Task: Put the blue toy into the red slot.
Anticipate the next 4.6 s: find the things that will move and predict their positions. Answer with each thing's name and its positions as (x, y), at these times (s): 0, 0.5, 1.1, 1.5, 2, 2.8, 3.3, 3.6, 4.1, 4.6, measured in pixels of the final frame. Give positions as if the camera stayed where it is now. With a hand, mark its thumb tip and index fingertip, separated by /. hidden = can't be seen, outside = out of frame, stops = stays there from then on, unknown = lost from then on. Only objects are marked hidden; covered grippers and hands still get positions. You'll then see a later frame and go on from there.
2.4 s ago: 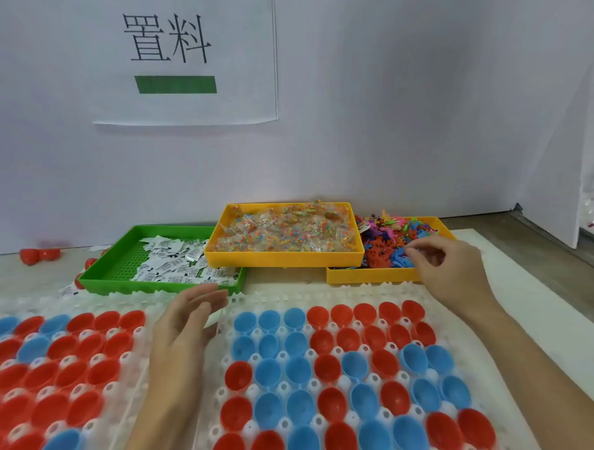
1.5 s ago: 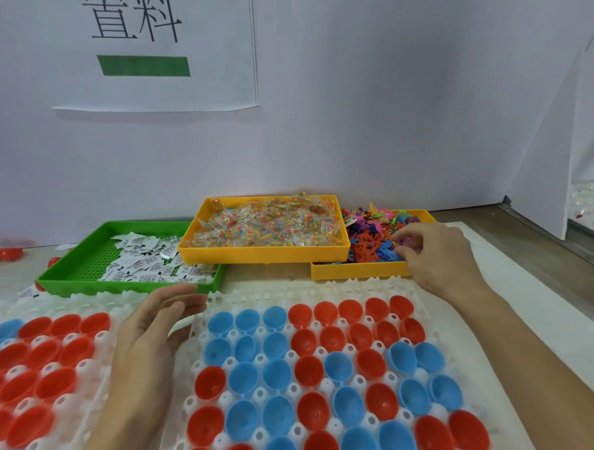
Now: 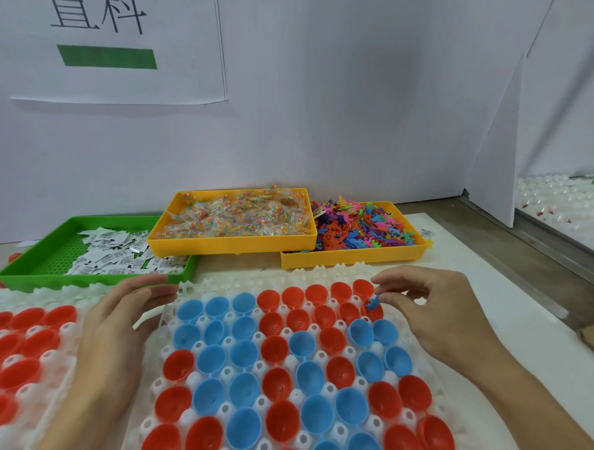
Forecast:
clear packet of colorful beads: hidden hidden hidden hidden hidden (368, 256) (379, 300) stops
left hand: (145, 295)/(170, 280) (147, 294)/(170, 280) (146, 293)/(167, 280) (148, 291)/(166, 278) (147, 291)/(167, 277) (146, 292)/(166, 278) (146, 294)/(169, 280) (147, 294)/(170, 280) (146, 295)/(169, 280) (354, 245)/(347, 253)
right hand: (378, 294)/(371, 282) (374, 293)/(365, 278) (376, 259)/(368, 251) (292, 219)/(292, 221) (297, 217)/(292, 226) (375, 251)/(368, 251) (384, 295)/(377, 293) (378, 298)/(374, 298) stops

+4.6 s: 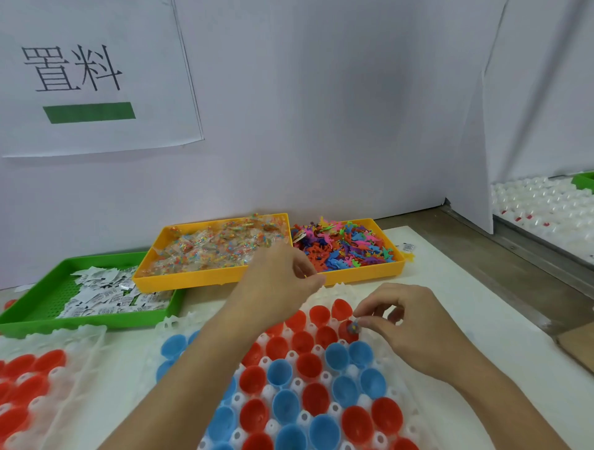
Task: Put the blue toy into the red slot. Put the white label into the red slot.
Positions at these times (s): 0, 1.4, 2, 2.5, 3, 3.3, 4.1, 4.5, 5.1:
small blue plastic toy: (351, 328) hidden (363, 309) (366, 296) (350, 303) (345, 309) (352, 312) stops
clear packet of colorful beads: (355, 325) (355, 318) (342, 301) (344, 299) (340, 298) (342, 300) (346, 306) stops
left hand: (325, 270)/(320, 278) (356, 315)/(352, 314) (341, 291)/(340, 301) (345, 290)/(344, 296) (339, 291)/(336, 296) (343, 294)/(337, 294) (152, 237)/(164, 248) (149, 307)/(130, 301) (136, 293)/(129, 293)
right hand: (355, 319)/(350, 319) (358, 316)/(348, 314) (368, 301)/(358, 288) (374, 291)/(366, 276) (353, 289)/(336, 274) (344, 296)/(321, 277) (349, 300)/(345, 296) (353, 289)/(346, 285) (357, 290)/(349, 287)

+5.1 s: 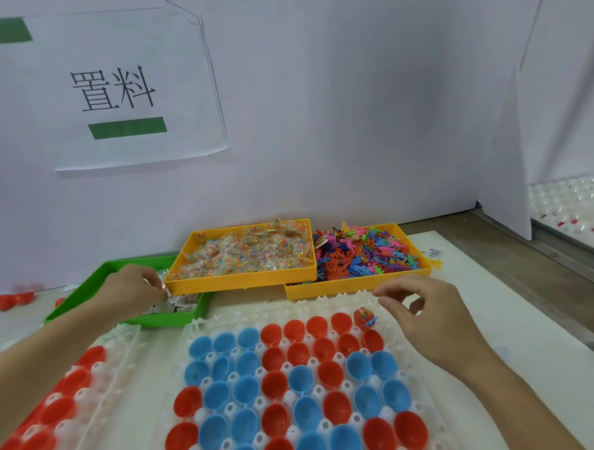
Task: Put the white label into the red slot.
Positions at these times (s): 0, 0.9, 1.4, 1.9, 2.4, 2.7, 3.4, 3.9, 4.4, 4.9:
clear packet of colorful beads: (366, 315) (366, 315) (370, 292) (374, 292) (372, 296) (370, 299) (366, 313) (367, 316) (367, 316) hidden
small white printed label: (166, 290) (329, 296) (339, 291) (360, 292) (357, 291) (338, 279) (350, 287) (362, 287) (366, 296) (362, 303)
left hand: (166, 296)/(160, 296) (340, 295)/(338, 296) (346, 284)/(360, 285) (371, 285)/(380, 279) (370, 286)/(376, 283) (346, 277)/(351, 264) (358, 285)/(357, 282) (371, 288)/(367, 286) (373, 295)/(368, 295) (370, 298)/(361, 300)
right hand: (379, 299)/(371, 295) (367, 294)/(359, 291) (376, 281)/(375, 281) (378, 289)/(370, 288) (369, 285)/(360, 276) (373, 289)/(369, 292) (369, 304)/(361, 308) (368, 310)/(363, 316) stops

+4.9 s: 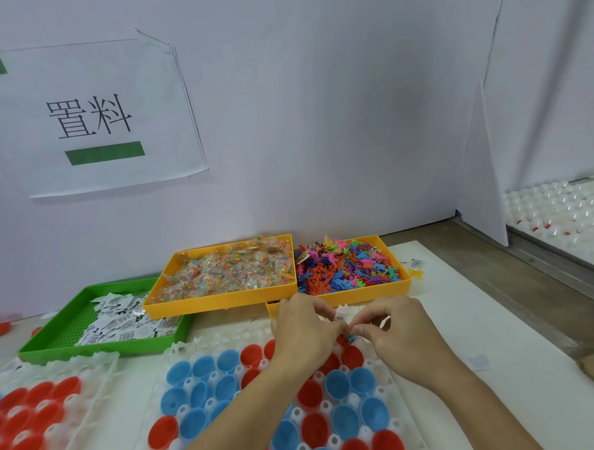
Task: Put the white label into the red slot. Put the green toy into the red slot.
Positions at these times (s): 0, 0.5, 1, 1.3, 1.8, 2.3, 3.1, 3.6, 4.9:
left hand: (349, 313)/(340, 315) (350, 307)/(346, 311) (348, 312)/(346, 315) (346, 317)/(344, 308) (340, 313)/(348, 313) (337, 306)/(348, 312) (127, 366)/(147, 355) (143, 345)/(158, 338) (144, 345)/(163, 338)
right hand: (351, 323)/(344, 330) (352, 323)/(343, 326) (351, 323)/(344, 328) (353, 321)/(343, 327) (349, 319)/(338, 325) (347, 320)/(338, 314) (357, 279)/(356, 278) (362, 270)/(358, 262) (346, 334)/(330, 329)

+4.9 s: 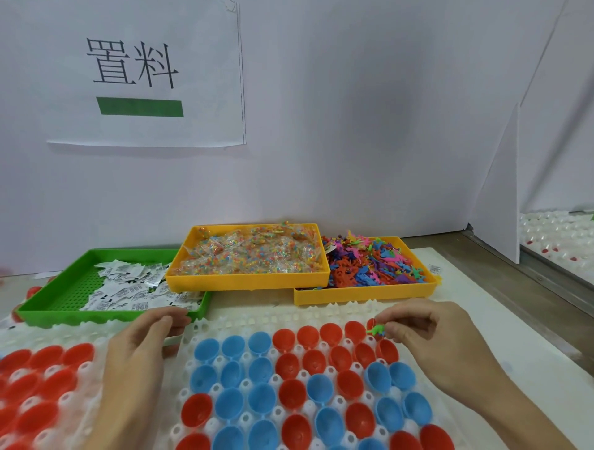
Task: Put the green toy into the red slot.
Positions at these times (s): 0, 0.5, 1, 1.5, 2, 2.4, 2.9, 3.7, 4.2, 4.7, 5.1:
small green plastic toy: (376, 330) (354, 326) stops
clear packet of colorful beads: hidden hidden hidden (285, 266) (291, 241) (259, 263) (291, 267) (297, 269) (314, 279) (361, 323) (357, 331)
left hand: (166, 319)/(190, 313) (170, 318)/(191, 312) (171, 317)/(192, 312) (173, 317)/(193, 311) (171, 318)/(190, 313) (249, 265)/(253, 246) (305, 280)/(313, 251) (310, 275)/(308, 260) (318, 291)/(314, 286) (218, 268)/(224, 270) (206, 268)/(216, 270)
right hand: (384, 329)/(374, 322) (347, 309)/(343, 313) (343, 290)/(338, 292) (288, 266)/(283, 266) (296, 245)/(294, 252) (279, 264)/(280, 273) (289, 279)/(289, 279) (302, 272)/(299, 270) (318, 270)/(320, 276) (359, 314)/(361, 319) (349, 323)/(344, 324)

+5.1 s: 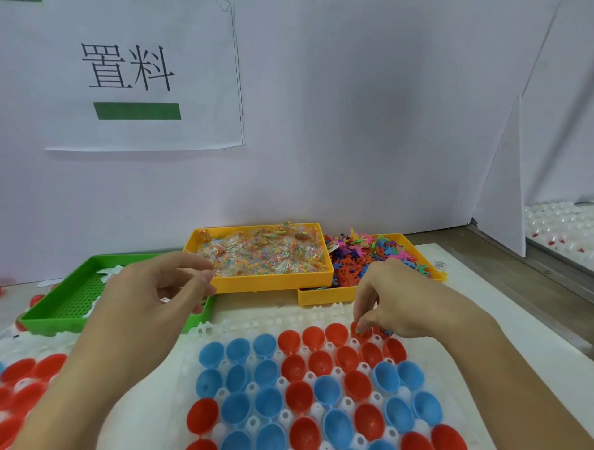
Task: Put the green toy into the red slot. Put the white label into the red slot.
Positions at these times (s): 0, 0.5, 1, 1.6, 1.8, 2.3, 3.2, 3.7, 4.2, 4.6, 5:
small white printed label: hidden hidden hidden hidden (159, 302) (269, 259) (318, 279) (322, 278) (360, 318) (360, 325) (360, 328)
left hand: (208, 270)/(218, 273) (149, 291)/(175, 283) (174, 306)/(150, 300) (166, 306)/(148, 308) (161, 303)/(153, 308) (275, 251)/(258, 258) (314, 290)/(316, 284) (308, 281)/(305, 273) (278, 267)/(280, 262) (272, 266)/(276, 263) (272, 266)/(274, 263)
right hand: (354, 322)/(350, 323) (365, 322)/(351, 321) (362, 289)/(358, 289) (361, 263)/(357, 269) (362, 255)/(356, 260) (341, 233)/(334, 254) (313, 272)/(306, 270) (323, 271)/(323, 271) (359, 311)/(357, 308) (354, 314)/(355, 314) (351, 314)/(353, 313)

